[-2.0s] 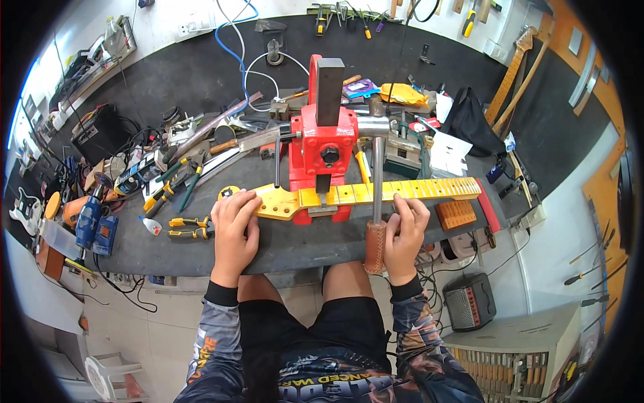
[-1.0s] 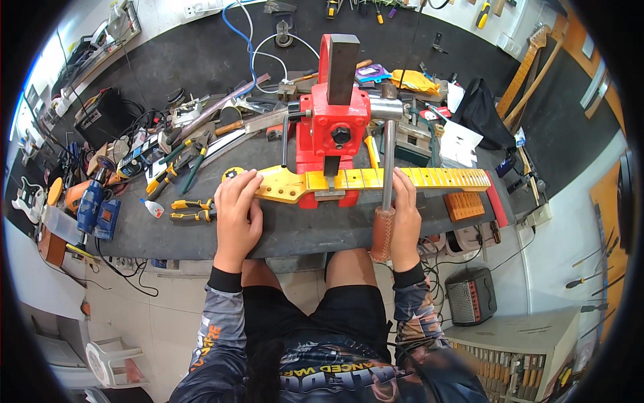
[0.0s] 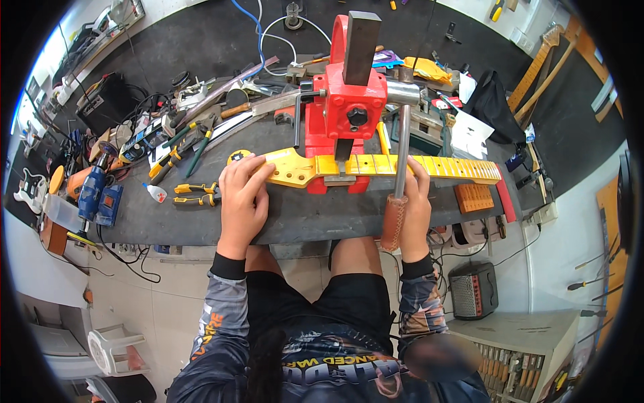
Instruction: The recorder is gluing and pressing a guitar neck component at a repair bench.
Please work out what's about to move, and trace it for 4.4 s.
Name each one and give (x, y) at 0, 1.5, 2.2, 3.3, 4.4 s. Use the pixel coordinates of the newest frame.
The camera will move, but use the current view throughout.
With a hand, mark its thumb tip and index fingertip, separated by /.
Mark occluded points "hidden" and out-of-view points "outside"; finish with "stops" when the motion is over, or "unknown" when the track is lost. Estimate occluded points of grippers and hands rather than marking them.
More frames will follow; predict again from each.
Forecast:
yellow maple guitar neck: (370, 164) (370, 156) (370, 113) (367, 164) (368, 167)
press lever with brown leather grip: (399, 195) (405, 187) (414, 109) (397, 199) (395, 184)
left hand: (258, 184)/(268, 165) (269, 176)/(266, 150) (267, 128)/(262, 109) (272, 181)/(272, 154) (318, 162)/(304, 103)
right hand: (402, 192)/(403, 161) (420, 209)/(388, 201) (446, 136)/(403, 127) (414, 217)/(380, 204) (372, 201)/(382, 198)

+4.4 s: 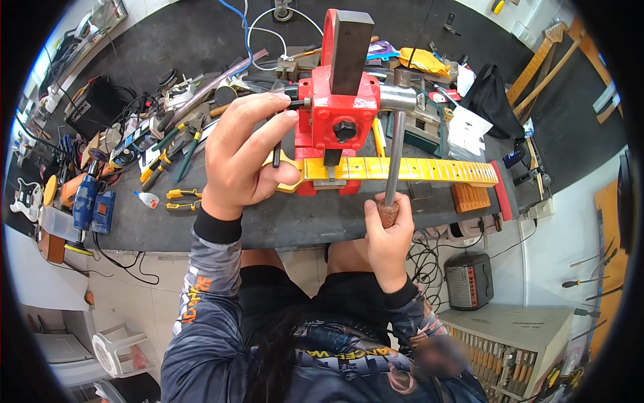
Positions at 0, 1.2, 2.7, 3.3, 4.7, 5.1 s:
yellow maple guitar neck: (362, 168) (362, 168) (375, 168) (375, 166) (316, 234) (329, 232)
press lever with brown leather grip: (391, 187) (392, 186) (402, 73) (411, 95) stops
black L-shaped locking handle: (278, 133) (290, 104) (291, 117) stops
small pale support block: (329, 184) (329, 184) (329, 184) (329, 184) (257, 165) (240, 172)
long red and gray block: (502, 193) (502, 193) (502, 193) (502, 193) (502, 193) (497, 177)
left hand: (309, 177)/(294, 112) (284, 104)/(289, 94) (316, 192)/(302, 161) (306, 194)/(289, 163) (248, 253)/(228, 224) (249, 254)/(226, 225)
right hand: (367, 203)/(378, 200) (370, 205)/(381, 200) (388, 78)/(388, 80) (409, 180)/(410, 154) (281, 191)/(277, 165) (490, 177)/(504, 167)

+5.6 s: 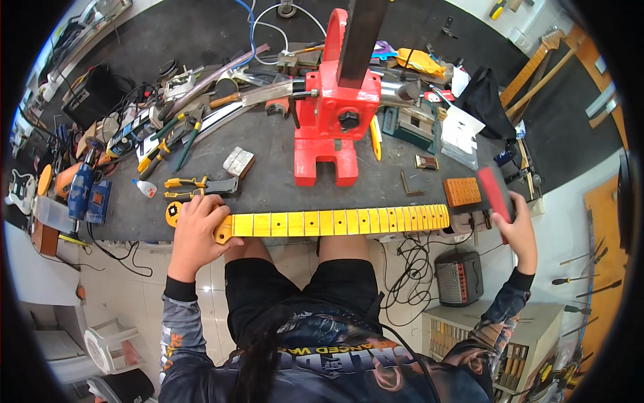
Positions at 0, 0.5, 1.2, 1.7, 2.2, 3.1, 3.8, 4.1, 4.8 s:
yellow maple guitar neck: (318, 223) (316, 223) (300, 219) (286, 224) (287, 227) (338, 270) (402, 336) (408, 337) (409, 338)
long red and gray block: (496, 194) (332, 163) stops
left hand: (245, 243)/(224, 215) (244, 243)/(228, 214) (238, 242)/(227, 214) (231, 253)/(215, 227) (231, 258)/(214, 234) (134, 345)/(71, 335) unknown
right hand: (492, 214)/(506, 192) (353, 182)/(350, 139) (328, 240)/(322, 206) (335, 232)/(339, 209) (337, 233)/(343, 212) (391, 238)/(403, 215) (426, 252)/(433, 234) stops

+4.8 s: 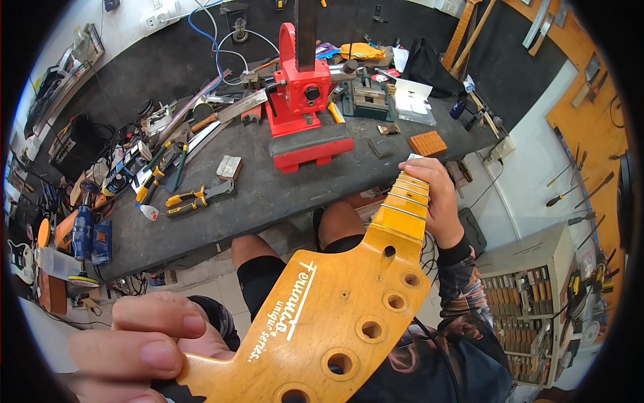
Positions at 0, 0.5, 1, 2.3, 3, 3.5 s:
yellow maple guitar neck: (404, 207) (383, 202) (271, 202) (274, 200) (278, 195) (278, 194)
white glue bottle with blue tip: (149, 212) (149, 212) (149, 212) (181, 207) (206, 216) (212, 220)
left hand: outside/(136, 389) (130, 400)/(110, 338) (168, 247)/(157, 233) (184, 209)/(180, 194) (221, 219)/(202, 208) (228, 220)/(209, 213)
right hand: (407, 190)/(407, 169) (397, 187)/(398, 167) (318, 200)/(318, 183) (305, 200)/(311, 182) stops

